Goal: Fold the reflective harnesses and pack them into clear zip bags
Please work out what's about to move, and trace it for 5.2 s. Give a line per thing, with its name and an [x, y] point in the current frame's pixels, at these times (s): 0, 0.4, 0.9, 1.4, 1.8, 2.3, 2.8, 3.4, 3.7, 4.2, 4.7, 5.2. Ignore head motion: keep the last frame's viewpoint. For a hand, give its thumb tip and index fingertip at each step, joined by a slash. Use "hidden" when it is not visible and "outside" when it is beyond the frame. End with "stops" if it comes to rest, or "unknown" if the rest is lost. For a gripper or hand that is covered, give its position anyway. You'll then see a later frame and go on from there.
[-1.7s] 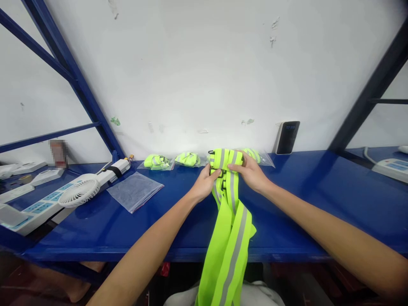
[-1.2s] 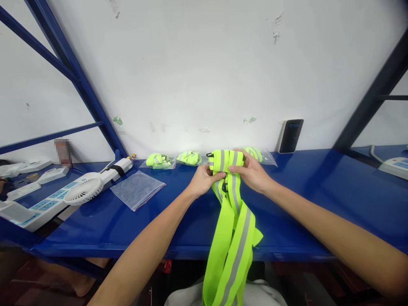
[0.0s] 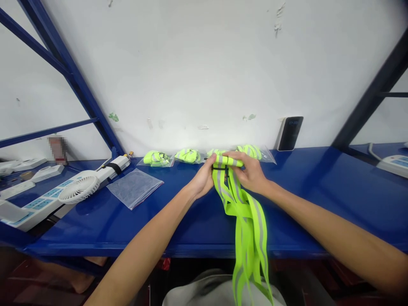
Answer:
neon yellow reflective harness: [238, 197] [235, 197] [233, 192] [232, 187] [238, 188] [226, 188] [226, 189] [224, 178] [224, 177] [222, 175] [232, 164] [232, 166]
left hand: [216, 152]/[230, 158] [218, 160]/[223, 166] [217, 161]/[220, 155] [221, 164]/[218, 152] [219, 167]/[217, 154] [209, 170]/[217, 159] [216, 167]/[209, 149] [218, 161]/[212, 152] [220, 162]/[215, 153] [216, 159]/[200, 141] [222, 168]/[221, 158] [229, 172]/[228, 168]
right hand: [233, 167]/[225, 158] [230, 171]/[223, 155] [225, 161]/[225, 156] [227, 163]/[226, 151] [230, 167]/[229, 154] [225, 164]/[221, 154] [223, 169]/[217, 159] [223, 164]/[221, 155] [230, 155]/[230, 148] [229, 156]/[224, 154] [243, 145]/[237, 142] [242, 145]/[233, 144]

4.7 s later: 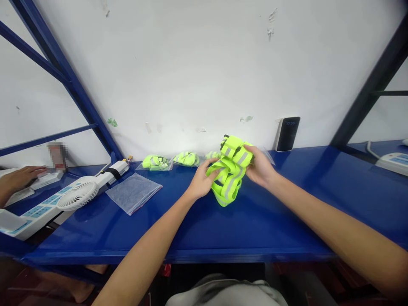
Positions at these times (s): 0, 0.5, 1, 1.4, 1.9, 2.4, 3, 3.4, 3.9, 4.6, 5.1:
neon yellow reflective harness: [231, 167] [231, 168] [230, 165] [228, 166] [229, 167] [240, 152] [242, 150] [232, 155] [217, 169] [223, 176] [235, 172]
left hand: [221, 170]/[220, 160] [227, 174]/[226, 170] [223, 167]/[224, 174] [223, 168]/[215, 177] [225, 173]/[215, 155] [232, 184]/[230, 174] [218, 173]/[216, 165] [208, 165]/[205, 154] [215, 144]/[203, 145] [212, 165]/[210, 160] [231, 202]/[241, 180]
right hand: [241, 147]/[235, 144] [239, 147]/[231, 146] [241, 146]/[235, 145] [239, 148]/[231, 147] [237, 149]/[224, 148] [257, 132]/[244, 131] [259, 136]/[257, 134] [247, 146]/[244, 142] [225, 172]/[218, 174] [230, 162]/[228, 163] [244, 147]/[238, 146]

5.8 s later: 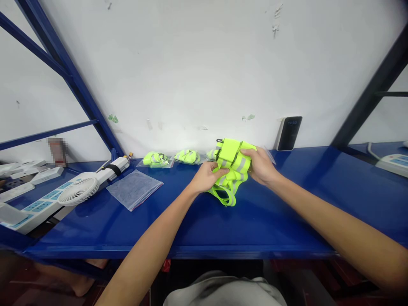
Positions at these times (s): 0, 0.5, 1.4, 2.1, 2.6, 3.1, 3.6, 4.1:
neon yellow reflective harness: [231, 167] [233, 158] [228, 169] [222, 173] [229, 174] [232, 175] [231, 174] [229, 169]
left hand: [229, 170]/[227, 173] [224, 169]/[229, 161] [234, 178]/[230, 171] [226, 178]/[228, 166] [232, 179]/[233, 168] [234, 179]/[226, 163] [228, 162]/[230, 161] [225, 163]/[219, 152]
right hand: [238, 151]/[236, 149] [241, 146]/[233, 144] [237, 150]/[232, 145] [221, 173]/[218, 154] [231, 168]/[229, 151] [234, 168]/[231, 150] [239, 170]/[226, 158] [240, 164]/[239, 142]

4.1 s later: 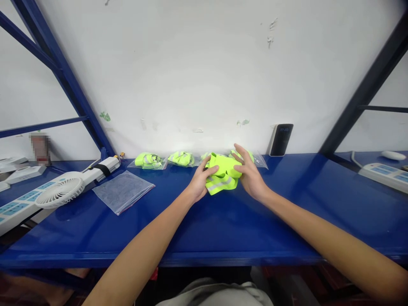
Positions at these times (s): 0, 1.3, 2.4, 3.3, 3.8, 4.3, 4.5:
left hand: [219, 166]/[213, 155] [227, 178]/[222, 155] [211, 176]/[217, 156] [216, 165]/[221, 158] [220, 164]/[221, 159] [216, 164]/[212, 155] [216, 164]/[214, 156]
right hand: [233, 168]/[233, 147] [239, 157]/[231, 153] [235, 157]/[220, 159] [237, 160]/[232, 154] [238, 161]/[231, 164] unknown

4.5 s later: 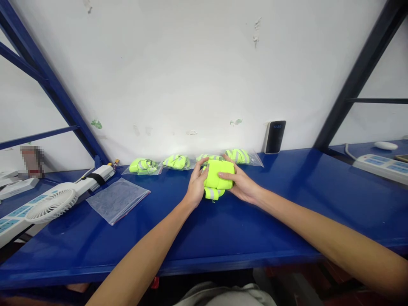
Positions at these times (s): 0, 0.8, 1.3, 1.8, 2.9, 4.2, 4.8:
neon yellow reflective harness: [218, 178] [230, 166] [228, 178] [224, 178] [220, 180] stops
left hand: [210, 167]/[208, 158] [222, 186]/[214, 159] [219, 187]/[231, 173] [225, 185]/[223, 186] [222, 188]/[219, 163] [223, 189]/[222, 169] [217, 188]/[224, 171]
right hand: [219, 173]/[222, 156] [230, 159]/[232, 152] [227, 168]/[225, 165] [221, 175]/[220, 170] [222, 171]/[218, 168] [224, 174]/[219, 174] [223, 191]/[212, 168]

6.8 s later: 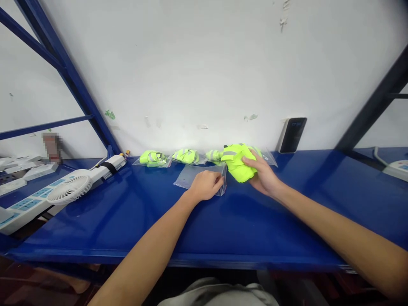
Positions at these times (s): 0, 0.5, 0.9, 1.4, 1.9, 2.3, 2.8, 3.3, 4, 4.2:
neon yellow reflective harness: [240, 162] [235, 175] [237, 174] [237, 176] [238, 177] [236, 173] [238, 170] [226, 170] stops
clear zip bag: [199, 178] [192, 176] [194, 164] [192, 170] [206, 161] [203, 162] [204, 164] [200, 166] [205, 172] [207, 173]
left hand: [223, 177]/[218, 185] [219, 168]/[216, 177] [228, 174]/[227, 173] [227, 170]/[225, 172] [229, 185]/[238, 171] [224, 179]/[234, 158] [227, 177]/[233, 159] [217, 176]/[226, 162] [227, 183]/[229, 164] [231, 185]/[229, 166]
right hand: [240, 159]/[237, 149] [231, 174]/[230, 162] [234, 170]/[235, 162] [232, 173]/[234, 166] [234, 169]/[237, 165] [234, 168]/[236, 163] [232, 166]/[238, 158] [239, 170]/[236, 159] [237, 178]/[229, 169] [237, 176]/[229, 167]

